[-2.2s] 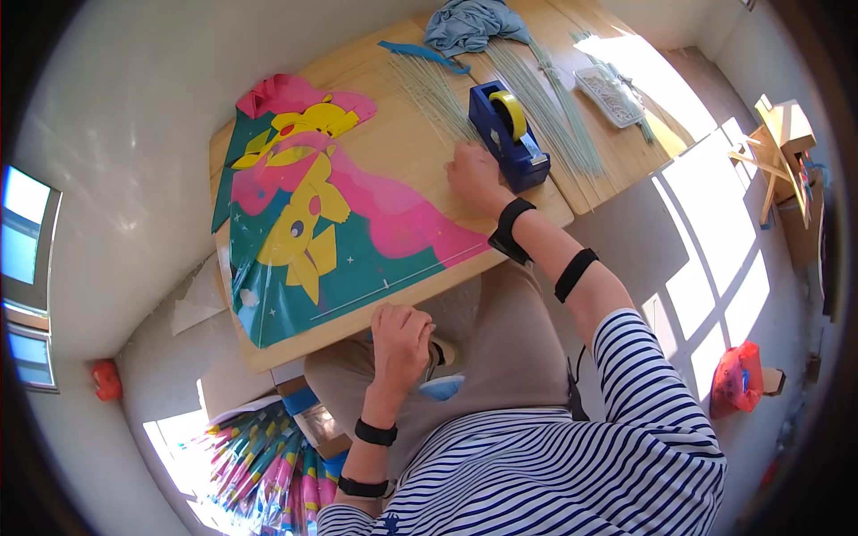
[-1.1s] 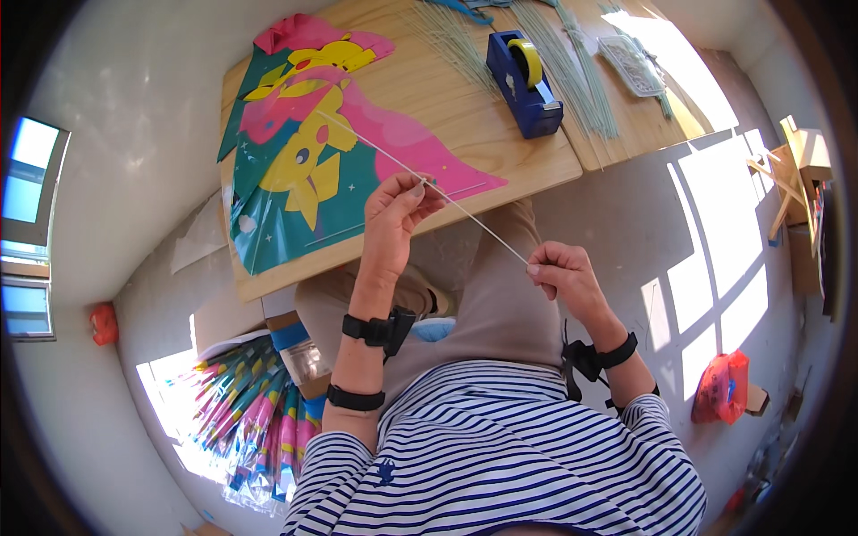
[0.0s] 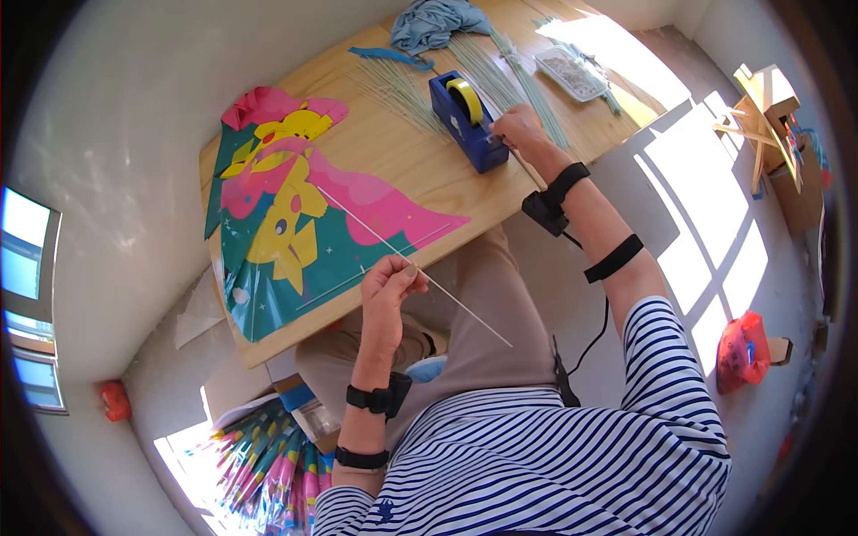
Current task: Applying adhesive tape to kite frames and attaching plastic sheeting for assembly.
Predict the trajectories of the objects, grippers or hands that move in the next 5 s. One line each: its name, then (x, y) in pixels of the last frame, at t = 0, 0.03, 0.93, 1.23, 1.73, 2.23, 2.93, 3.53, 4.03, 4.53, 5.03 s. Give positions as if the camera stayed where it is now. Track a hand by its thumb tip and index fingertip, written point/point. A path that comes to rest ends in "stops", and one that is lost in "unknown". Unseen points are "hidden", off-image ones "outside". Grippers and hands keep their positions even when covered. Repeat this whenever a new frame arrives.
thin pale kite rod: (413, 265) (415, 265) (546, 246) (544, 241) (526, 231) (399, 125) hidden hidden hidden hidden hidden
long clear tape strip: (491, 135) (491, 136) (576, 252) (576, 260) (567, 255) (547, 242) (557, 237) (556, 245) (555, 259) (531, 258) (400, 298)
left hand: (409, 266)/(414, 272) (412, 264)/(417, 270) (537, 235)/(540, 239) (535, 228)/(538, 230) (516, 220)/(517, 224) (398, 122)/(399, 123) (480, 153)/(473, 149) (487, 147)/(489, 153) (494, 162)/(493, 163) (466, 167)/(452, 145) (255, 312)/(250, 308)
right hand: (492, 124)/(497, 127) (492, 122)/(498, 125) (619, 332)/(615, 337) (616, 335)/(612, 339) (615, 338)/(614, 340) (606, 342)/(606, 341) (615, 353)/(616, 353) (609, 348)/(608, 345) (601, 348)/(601, 344) (594, 337)/(593, 332) (545, 283)/(546, 280)

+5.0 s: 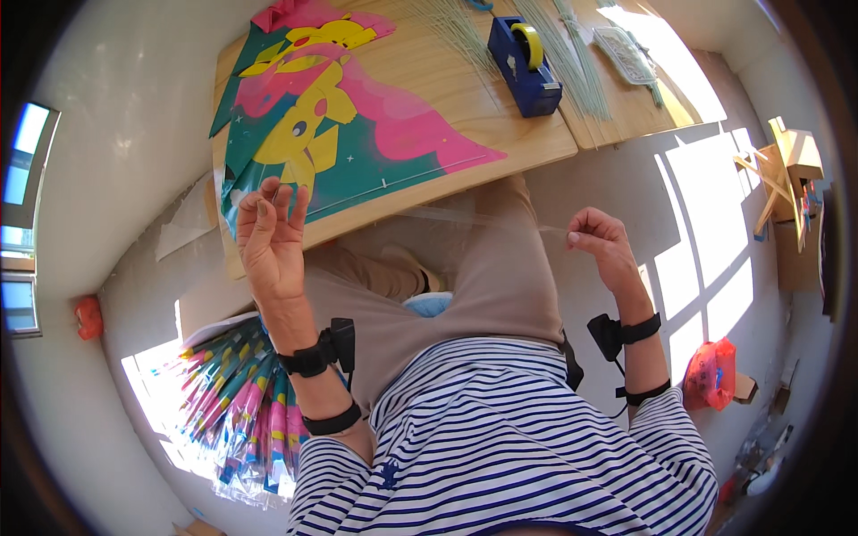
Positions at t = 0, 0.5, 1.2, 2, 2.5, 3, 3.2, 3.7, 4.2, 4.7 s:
long clear tape strip: (436, 214) (388, 223) (389, 189) (393, 190) stops
left hand: (265, 203)/(260, 199) (246, 266)/(239, 262) (272, 226)/(266, 224) (287, 224)/(284, 220) (295, 223)/(292, 220) stops
right hand: (574, 239)/(575, 235) (536, 182)/(534, 176) (494, 150)/(499, 151) (499, 152)/(500, 151) stops

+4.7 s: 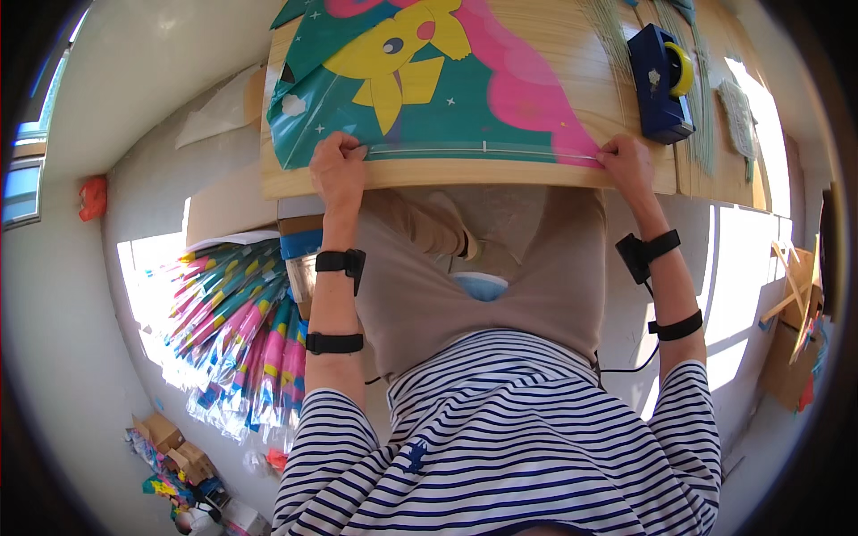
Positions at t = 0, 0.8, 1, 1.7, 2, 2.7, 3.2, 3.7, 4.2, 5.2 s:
short clear tape piece: hidden hidden hidden hidden hidden hidden hidden (677, 132) (673, 143) (528, 132)
left hand: (360, 150)/(353, 146) (466, 206)/(463, 151) (467, 208)/(465, 151) (465, 207)/(468, 151) (402, 213)/(391, 153) (427, 212)/(419, 153) (425, 209)/(413, 152) (424, 208)/(414, 152) (423, 206)/(414, 152) (442, 206)/(421, 156)
right hand: (601, 155)/(605, 154) (598, 155)/(600, 154) (601, 156)/(604, 155) (471, 201)/(480, 144) (474, 205)/(482, 146) (522, 197)/(553, 147) (675, 121)/(686, 123) (682, 123)/(678, 129) (681, 146)/(666, 147) (534, 135)/(539, 132)

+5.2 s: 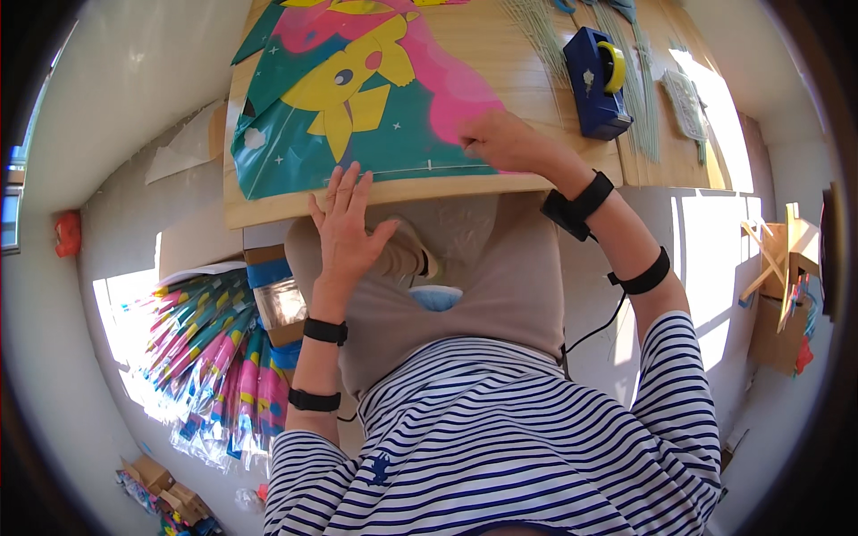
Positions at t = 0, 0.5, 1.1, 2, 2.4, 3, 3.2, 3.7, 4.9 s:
short clear tape piece: (464, 145) (416, 161) (419, 164) stops
left hand: (392, 223)/(368, 178) (432, 241)/(416, 202) (446, 235)/(430, 203) (455, 230)/(437, 204) (455, 232)/(438, 205) (447, 227)/(431, 202) (443, 227)/(428, 206) (436, 228)/(422, 209) (432, 226)/(421, 213)
right hand: (472, 147)/(477, 144) (428, 157)/(432, 157) (429, 157)/(432, 155) (424, 142)/(429, 133) (429, 163)/(440, 148) (566, 94)/(576, 96) (627, 105)/(632, 112) (624, 110)/(621, 115) (615, 133)/(610, 131)

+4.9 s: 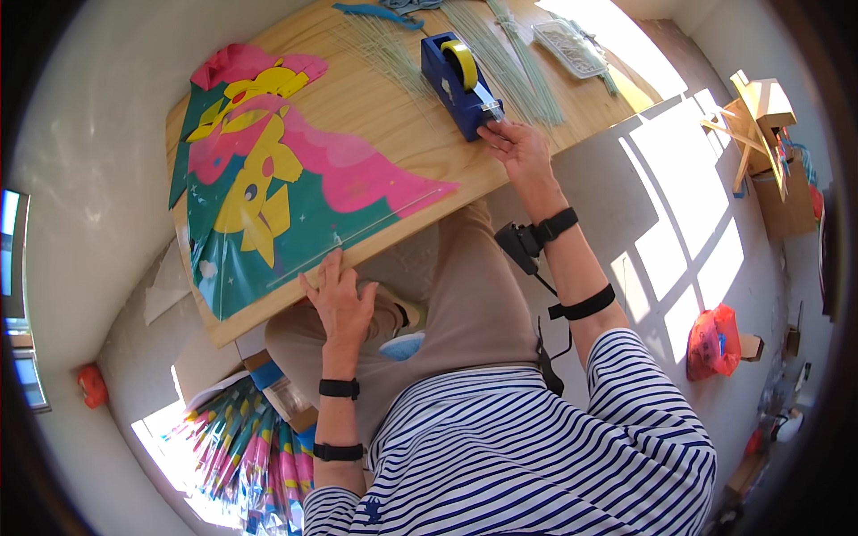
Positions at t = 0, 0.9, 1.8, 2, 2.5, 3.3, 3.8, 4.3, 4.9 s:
teal and pink Pikachu kite sheet: (286, 188) (286, 188) (286, 188) (286, 188) (286, 188) (286, 188) (286, 188) (283, 205) (178, 276)
short clear tape piece: (493, 118) (449, 149) (327, 241) (328, 241) (331, 241) (339, 239) (340, 248) (340, 248) hidden
left hand: (371, 288)/(356, 282) (375, 287)/(357, 276) (395, 293)/(376, 284) (392, 290)/(374, 279) (393, 284)/(375, 273) (394, 283)/(376, 270) (391, 284)/(375, 269) (332, 342)/(319, 334) (249, 333)/(227, 331)
right hand: (503, 120)/(500, 120) (460, 148)/(465, 145) (348, 218)/(349, 219) (347, 219)/(348, 218) (352, 218)/(350, 219) (357, 228)/(366, 219) (354, 229)/(350, 216) (400, 247)/(386, 238) (270, 160)/(265, 148)

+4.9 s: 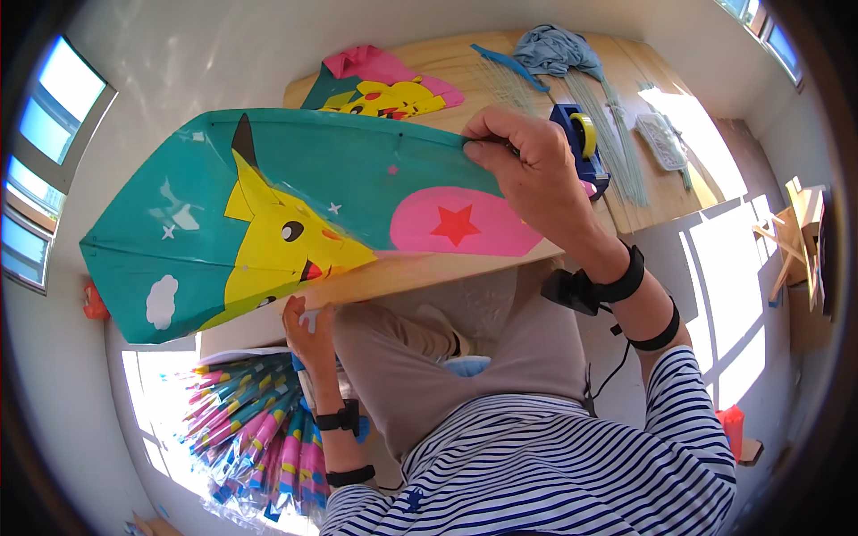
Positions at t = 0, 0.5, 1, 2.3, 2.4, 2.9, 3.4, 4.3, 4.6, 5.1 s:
teal and pink Pikachu kite sheet: (308, 221) (385, 230) (392, 226) (360, 253) (351, 242) (356, 222) (356, 223) (364, 211) stops
blue plastic strip: (511, 64) (511, 64) (511, 64) (511, 64) (511, 64) (511, 64) (511, 64) (511, 64) (517, 58) (530, 130)
left hand: (326, 309)/(301, 299) (276, 289)/(253, 289) (317, 250)/(293, 226) (189, 260)/(188, 255) (196, 255)/(195, 251) (246, 220)/(243, 217) (288, 212)/(280, 194) (425, 266)/(422, 225) (425, 266)/(424, 226) (452, 256)/(441, 218)
right hand: (474, 156)/(473, 145) (495, 169)/(491, 167) (491, 176)/(490, 172) (617, 121)/(610, 115) (601, 121)/(595, 114) (521, 142)/(519, 137) (497, 157)/(497, 151) (543, 107)/(543, 103) (541, 98)/(542, 95) (554, 188)/(546, 179)

